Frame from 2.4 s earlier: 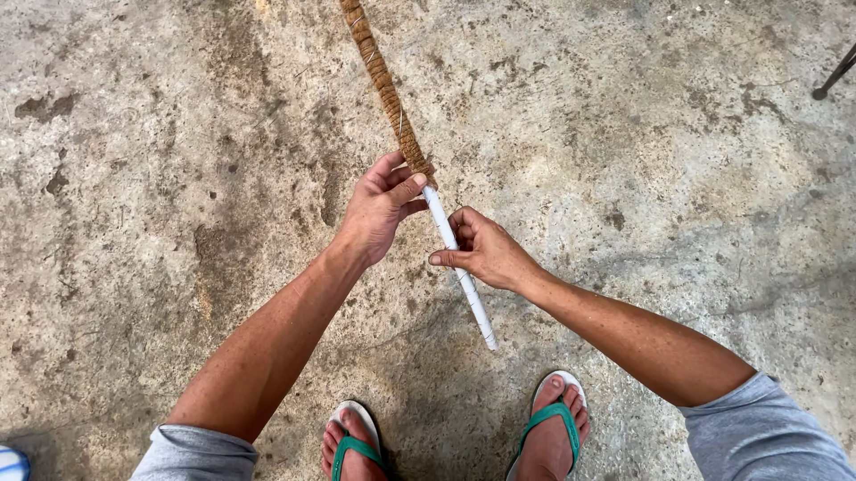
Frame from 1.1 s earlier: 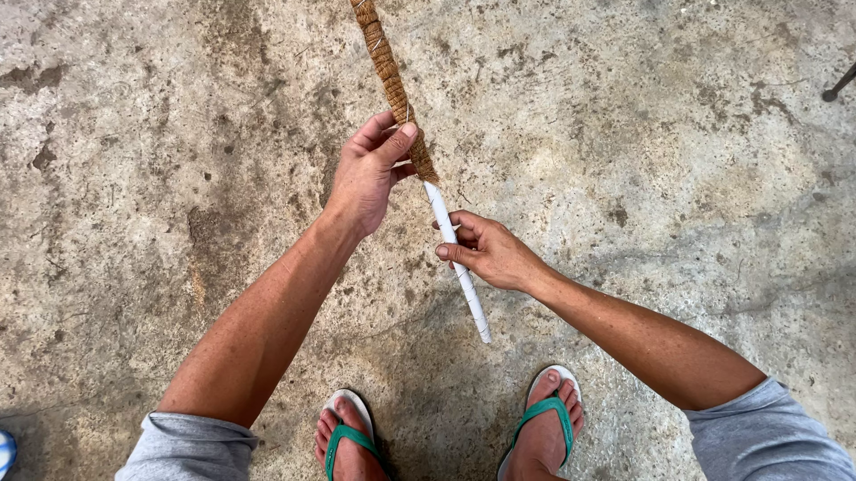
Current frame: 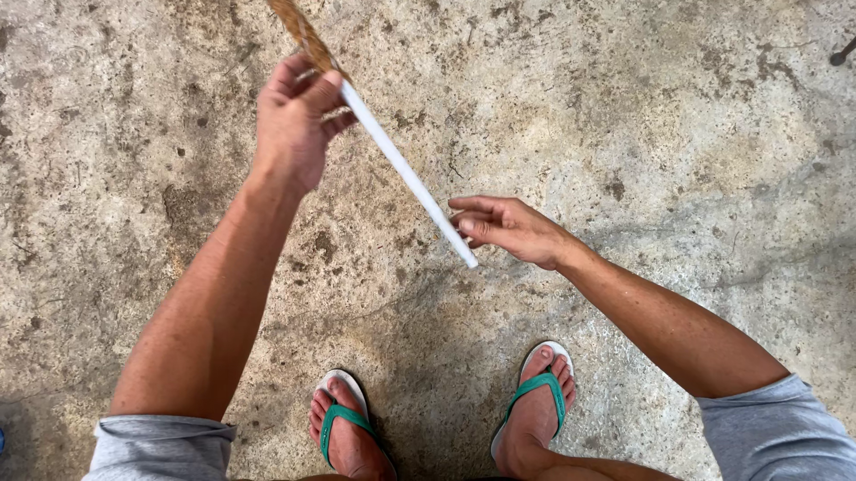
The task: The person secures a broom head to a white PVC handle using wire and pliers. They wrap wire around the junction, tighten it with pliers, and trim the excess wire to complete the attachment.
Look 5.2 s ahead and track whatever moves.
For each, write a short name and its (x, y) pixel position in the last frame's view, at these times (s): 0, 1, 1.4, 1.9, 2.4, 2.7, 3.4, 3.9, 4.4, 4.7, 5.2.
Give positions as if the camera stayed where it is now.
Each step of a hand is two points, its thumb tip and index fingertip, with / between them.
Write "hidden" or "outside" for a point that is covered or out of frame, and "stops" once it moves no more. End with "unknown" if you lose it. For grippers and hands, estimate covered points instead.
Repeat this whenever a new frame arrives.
white PVC pole wrapped with brown coir and wire: (332, 72) (337, 71) (355, 79) (388, 88) (383, 77) (422, 103) (449, 114) (450, 121) (458, 130) (476, 156) (495, 149)
left hand: (337, 79)/(329, 60) (331, 74)/(321, 49) (349, 82)/(341, 59) (381, 94)/(377, 62) (377, 80)/(368, 44) (415, 108)/(413, 72) (445, 121)/(449, 86) (452, 137)/(454, 104) (461, 153)/(471, 127) (474, 182)/(488, 157) (495, 194)/(492, 166)
right hand: (465, 227)/(451, 203) (463, 250)/(454, 251) (469, 235)/(460, 238) (467, 223)/(458, 225) (459, 228)/(452, 205) (456, 195)/(449, 166) (454, 176)/(441, 170) (452, 189)/(442, 179) (478, 153)/(475, 132) (515, 99)/(513, 52) (521, 78)/(500, 46)

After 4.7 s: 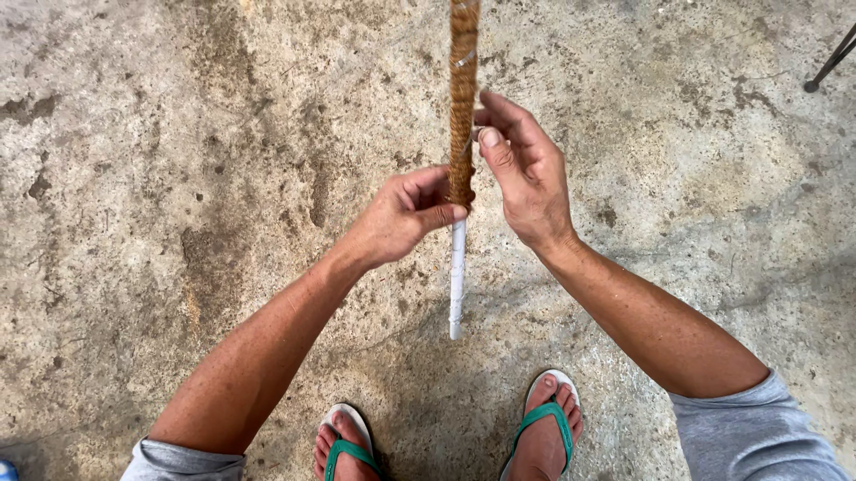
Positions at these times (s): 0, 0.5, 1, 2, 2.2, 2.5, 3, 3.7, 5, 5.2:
white PVC pole wrapped with brown coir and wire: (460, 190) (474, 183) (460, 180) (437, 166) (436, 169) (430, 165) (438, 182) (453, 157) (459, 168) (458, 168)
left hand: (459, 213)/(471, 191) (478, 223)/(476, 199) (467, 207)/(467, 183) (450, 182)/(441, 155) (444, 172)/(441, 160) (422, 134)/(411, 136) (438, 131)/(423, 126) (462, 170)/(460, 176) (451, 155)/(458, 146) (448, 156)/(455, 139)
right hand: (487, 139)/(484, 100) (487, 122)/(469, 96) (464, 154)/(451, 113) (439, 207)/(432, 186) (441, 207)/(433, 179) (453, 205)/(444, 163) (456, 201)/(445, 168) (474, 184)/(474, 173) (488, 175)/(479, 179) (485, 178)/(477, 184)

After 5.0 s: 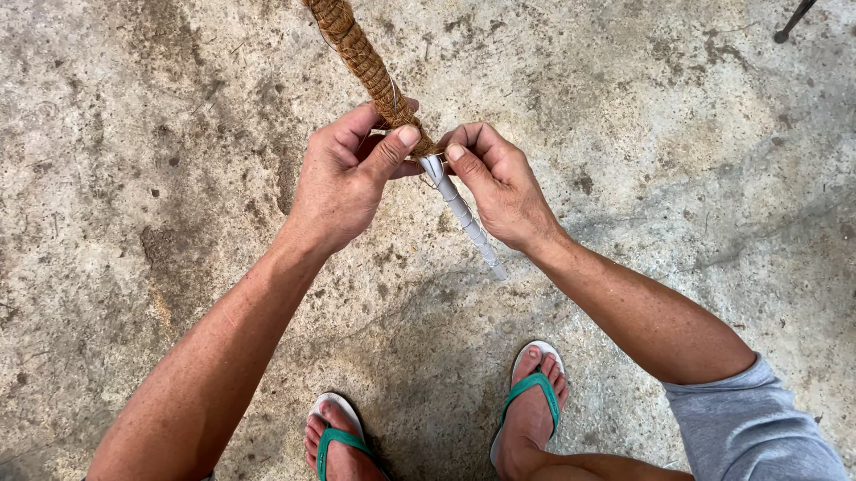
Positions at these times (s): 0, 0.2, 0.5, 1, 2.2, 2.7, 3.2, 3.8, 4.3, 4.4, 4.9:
left hand: (410, 131)/(419, 120) (407, 132)/(415, 112) (407, 128)/(415, 122) (418, 125)/(420, 116) (431, 133)/(412, 128) (416, 120)/(415, 128) (424, 147)/(416, 139) (433, 153)/(434, 132) (424, 147)/(410, 118) (424, 146)/(403, 115) (430, 147)/(416, 117)
right hand: (453, 150)/(445, 155) (451, 154)/(444, 161) (447, 160)/(445, 161) (436, 180)/(450, 159) (438, 178)/(445, 162) (439, 176)/(439, 160) (441, 175)/(436, 164) (455, 169)/(449, 160) (448, 187)/(450, 167) (440, 192)/(453, 166) (442, 182)/(452, 162)

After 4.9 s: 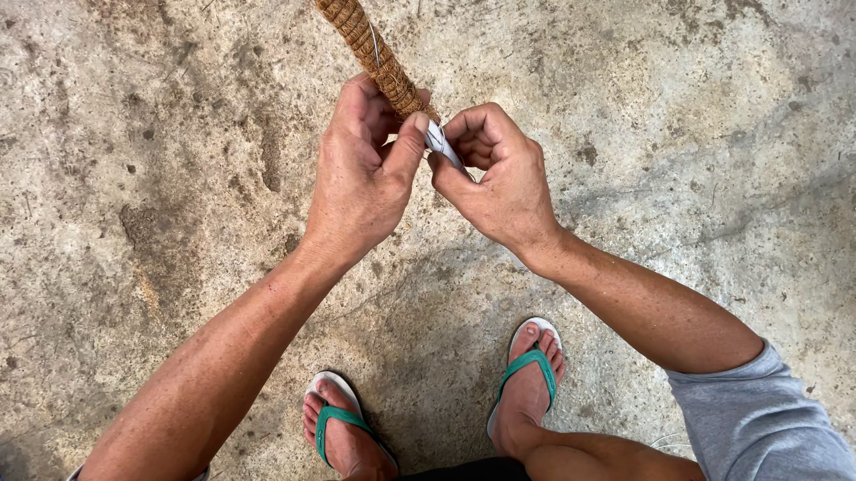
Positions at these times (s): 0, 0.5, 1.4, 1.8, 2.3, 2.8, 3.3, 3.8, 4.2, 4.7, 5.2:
white PVC pole wrapped with brown coir and wire: (420, 112) (419, 119) (433, 123) (429, 121) (420, 116) (417, 117) (405, 99) (341, 71) (291, 57) (292, 82) (265, 81)
left hand: (422, 121)/(406, 85) (421, 126)/(394, 81) (435, 139)/(405, 81) (430, 139)/(394, 75) (424, 129)/(384, 71) (428, 139)/(374, 65) (407, 119)/(351, 22) (343, 90)/(314, 7) (294, 71)/outside (290, 75)/(270, 24) (253, 75)/(253, 20)
right hand: (437, 160)/(447, 137) (434, 170)/(442, 139) (443, 159)/(458, 144) (442, 167)/(454, 144) (440, 160)/(441, 135) (436, 166)/(444, 132) (455, 154)/(430, 140) (455, 186)/(426, 185) (463, 225)/(437, 202) (443, 244)/(436, 212) (449, 249)/(427, 226)

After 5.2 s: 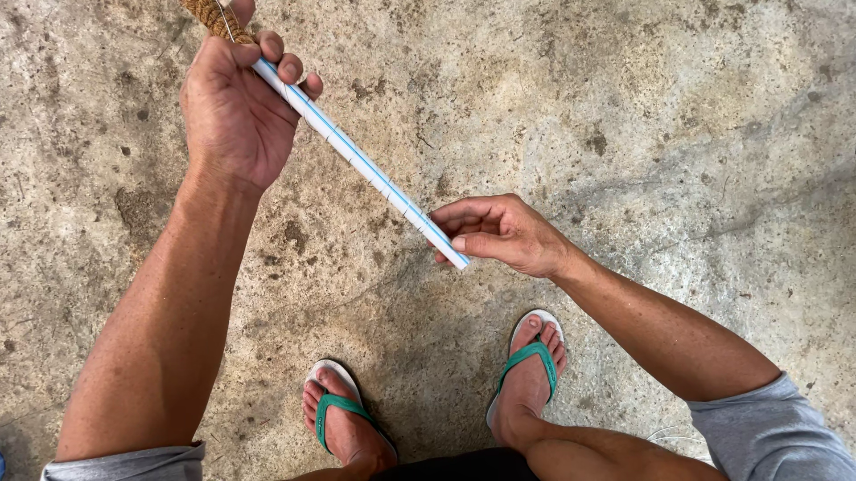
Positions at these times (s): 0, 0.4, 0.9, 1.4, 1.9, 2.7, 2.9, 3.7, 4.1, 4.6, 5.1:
white PVC pole wrapped with brown coir and wire: (262, 64) (267, 68) (269, 72) (295, 82) (423, 120) (436, 143) (440, 139) (424, 124) (400, 144) (399, 153) (400, 141)
left hand: (249, 57)/outside (259, 59)/(259, 6) (258, 59)/(275, 29) (292, 68)/(303, 14) (427, 133)/(443, 81) (460, 135)/(432, 92) (456, 147)/(439, 111) (431, 117)/(438, 83) (402, 49)/(421, 122) (405, 62)/(410, 129) (415, 69)/(424, 134)
right hand: (454, 244)/(431, 219) (440, 239)/(429, 232) (439, 238)/(427, 241) (440, 252)/(428, 250) (458, 181)/(423, 175) (440, 195)/(444, 197) (442, 195)/(438, 202) (449, 197)/(444, 216) (423, 219)/(443, 241) (418, 228)/(446, 247) (413, 204)/(427, 225)

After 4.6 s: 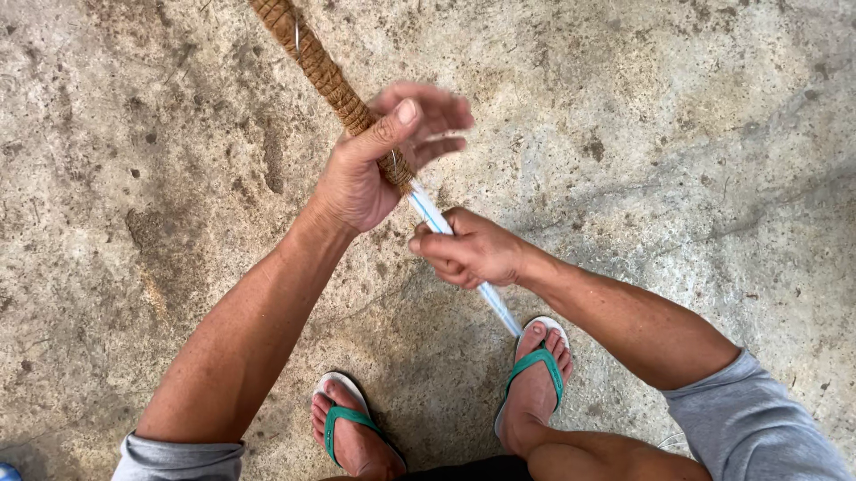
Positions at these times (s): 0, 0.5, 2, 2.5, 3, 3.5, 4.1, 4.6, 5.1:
white PVC pole wrapped with brown coir and wire: (396, 168) (396, 157) (401, 141) (393, 144) (407, 135) (409, 143) (405, 146) (403, 142) (399, 142)
left hand: (395, 85)/(403, 147) (407, 89)/(418, 150) (423, 115)/(421, 139) (420, 108)/(421, 157) (438, 98)/(429, 152) (447, 113)/(433, 162) (439, 111)/(419, 164) (440, 117)/(427, 158) (437, 122)/(424, 155)
right hand: (417, 241)/(445, 259) (411, 217)/(427, 237) (409, 229)/(434, 249) (406, 219)/(422, 244) (422, 221)/(426, 225) (421, 224)/(450, 238) (414, 228)/(443, 242) (416, 225)/(447, 235) (414, 224)/(432, 234)

